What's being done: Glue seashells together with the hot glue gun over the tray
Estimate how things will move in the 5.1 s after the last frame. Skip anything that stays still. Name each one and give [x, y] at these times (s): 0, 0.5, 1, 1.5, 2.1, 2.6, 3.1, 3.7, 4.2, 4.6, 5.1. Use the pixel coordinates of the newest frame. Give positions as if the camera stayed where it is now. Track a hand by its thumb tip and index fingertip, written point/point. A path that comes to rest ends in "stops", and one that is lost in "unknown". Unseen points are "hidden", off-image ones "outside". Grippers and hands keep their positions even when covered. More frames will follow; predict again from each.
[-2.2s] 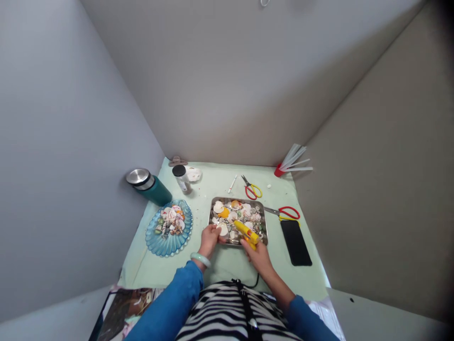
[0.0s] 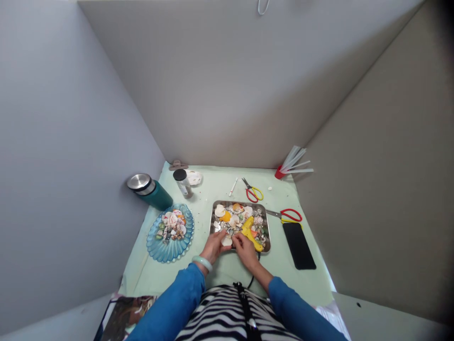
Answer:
left hand: [227, 228]/[229, 233] [228, 231]/[229, 235] [233, 238]/[232, 238] [231, 236]/[232, 238] [232, 237]/[232, 239] [234, 238]/[232, 237] [227, 230]/[230, 234] [228, 233]/[230, 236] [228, 233]/[230, 236] [231, 235]/[231, 236] [228, 229]/[230, 235]

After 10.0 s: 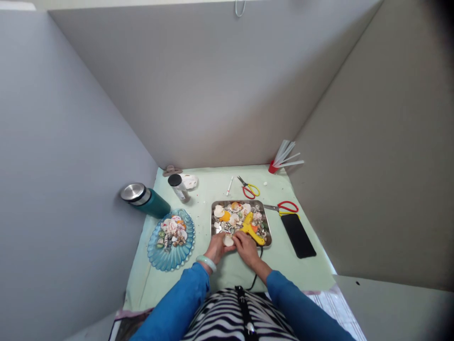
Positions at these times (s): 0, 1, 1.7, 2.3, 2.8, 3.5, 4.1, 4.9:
left hand: [227, 230]/[231, 232] [226, 229]/[231, 231] [229, 231]/[232, 234] [232, 233]/[232, 234] [230, 229]/[232, 233] [229, 229]/[231, 232] [232, 234]/[231, 235] [232, 238]/[229, 237]

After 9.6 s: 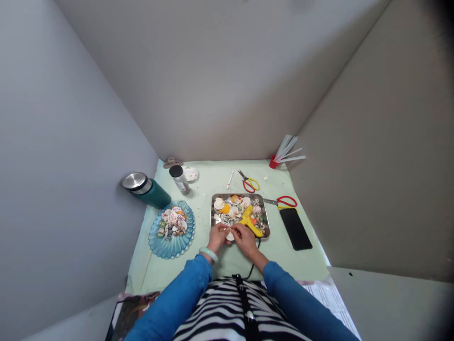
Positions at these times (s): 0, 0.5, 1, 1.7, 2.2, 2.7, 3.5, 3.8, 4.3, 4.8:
left hand: [233, 227]/[229, 228] [233, 227]/[229, 228] [233, 225]/[230, 229] [231, 225]/[230, 225] [231, 225]/[230, 226] [232, 226]/[230, 229] [235, 230]/[235, 231] [228, 218]/[229, 224] [231, 223]/[229, 228] [232, 223]/[228, 230]

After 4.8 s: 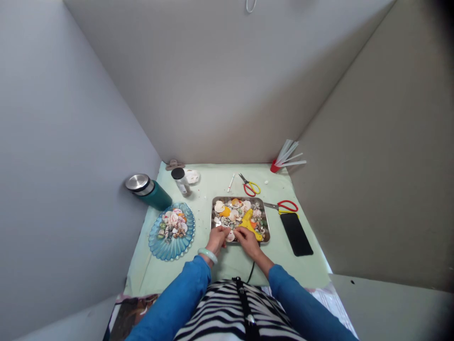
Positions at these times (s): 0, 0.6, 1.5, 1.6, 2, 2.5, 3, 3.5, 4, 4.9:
left hand: [232, 227]/[228, 233] [232, 226]/[230, 230] [235, 226]/[232, 231] [235, 225]/[231, 231] [232, 229]/[230, 232] [233, 230]/[232, 224] [232, 226]/[230, 224] [230, 226]/[231, 226] [230, 229]/[232, 229] [230, 230]/[231, 233]

